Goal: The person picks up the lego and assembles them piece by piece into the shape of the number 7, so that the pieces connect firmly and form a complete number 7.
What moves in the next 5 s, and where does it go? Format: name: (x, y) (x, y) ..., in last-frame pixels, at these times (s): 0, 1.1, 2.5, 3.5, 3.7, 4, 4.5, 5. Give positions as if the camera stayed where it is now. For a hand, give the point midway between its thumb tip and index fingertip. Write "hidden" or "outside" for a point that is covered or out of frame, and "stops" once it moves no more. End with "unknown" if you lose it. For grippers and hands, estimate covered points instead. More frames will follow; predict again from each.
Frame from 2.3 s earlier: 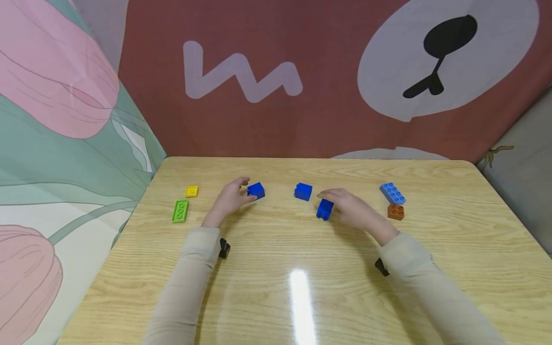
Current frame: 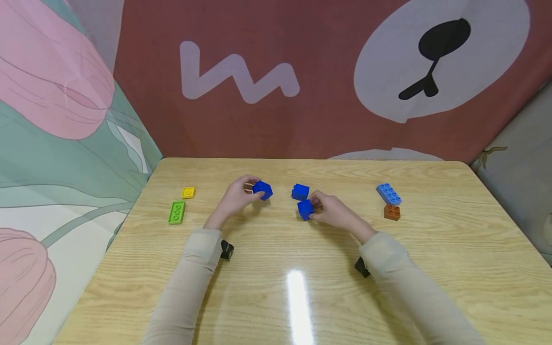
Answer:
dark blue square brick: (263, 190) (269, 188) (285, 192) (287, 194) stops
dark blue square brick: (305, 209) (289, 208) stops
left hand: (264, 187) (271, 185) (289, 190) stops
right hand: (312, 210) (296, 208) (291, 191) (291, 193) stops

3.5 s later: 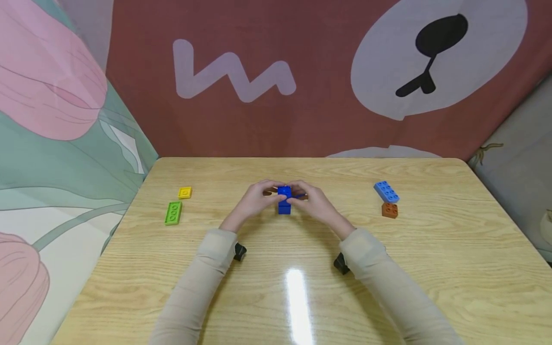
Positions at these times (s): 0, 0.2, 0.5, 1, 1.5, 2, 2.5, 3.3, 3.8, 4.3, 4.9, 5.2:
right hand: (289, 192) (289, 193) (289, 194) (288, 195) (288, 195) (288, 196) (288, 196) (296, 191) (303, 188) (302, 188) (306, 186) (307, 183)

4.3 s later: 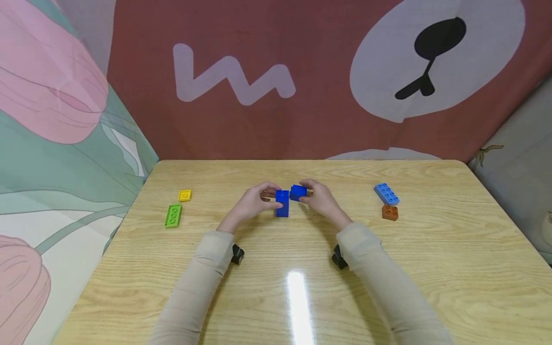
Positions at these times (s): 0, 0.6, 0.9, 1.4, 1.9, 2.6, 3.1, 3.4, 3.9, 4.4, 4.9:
dark blue square brick: (282, 198) (284, 198) (286, 197) (292, 196) stops
dark blue square brick: (282, 211) (283, 211) (286, 210) (291, 208) stops
dark blue square brick: (298, 193) (302, 190) (302, 186) (304, 178) (298, 179) (294, 183) stops
left hand: (284, 197) (286, 198) (287, 197) (294, 194) (294, 187) (292, 179) stops
right hand: (302, 190) (306, 188) (307, 185) (310, 178) (303, 179) (299, 183) stops

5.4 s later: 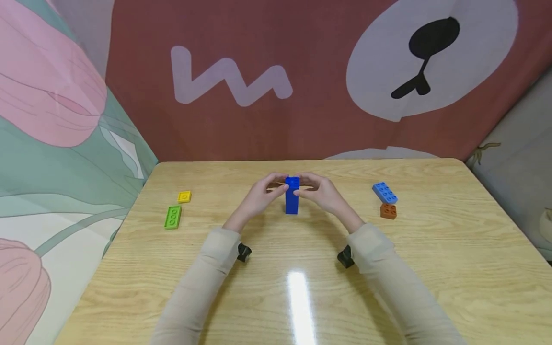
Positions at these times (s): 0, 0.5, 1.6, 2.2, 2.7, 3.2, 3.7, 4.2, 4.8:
lime green rectangular plate: (173, 218) (173, 218) (173, 218) (173, 218) (173, 218) (174, 217) (175, 218) (181, 211) (212, 197)
left hand: (291, 180) (268, 182) (196, 187) (179, 198) (175, 204) (178, 209) (178, 210) (185, 200) (213, 190)

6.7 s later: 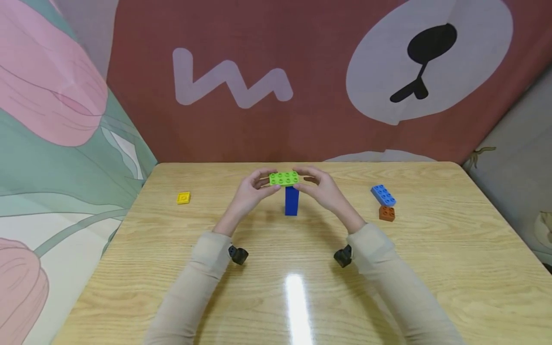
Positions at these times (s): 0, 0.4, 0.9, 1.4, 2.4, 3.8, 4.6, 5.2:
left hand: (280, 178) (283, 178) (284, 179) (288, 187) (290, 189) (290, 187) (291, 189) (244, 165)
right hand: (296, 175) (297, 178) (294, 181) (294, 186) (295, 187) (294, 186) (294, 180) (294, 181)

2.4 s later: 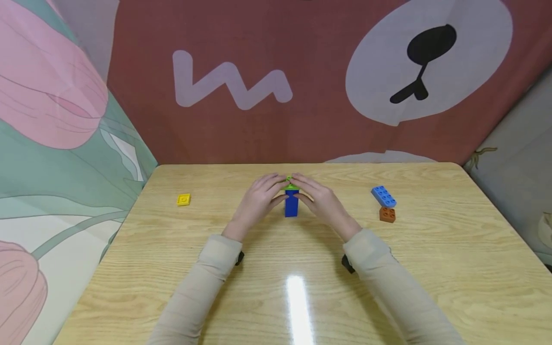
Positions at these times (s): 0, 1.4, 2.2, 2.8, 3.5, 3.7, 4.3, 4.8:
left hand: (290, 190) (290, 189) (291, 190) (244, 167) (192, 181) (187, 186) (185, 196) (187, 197)

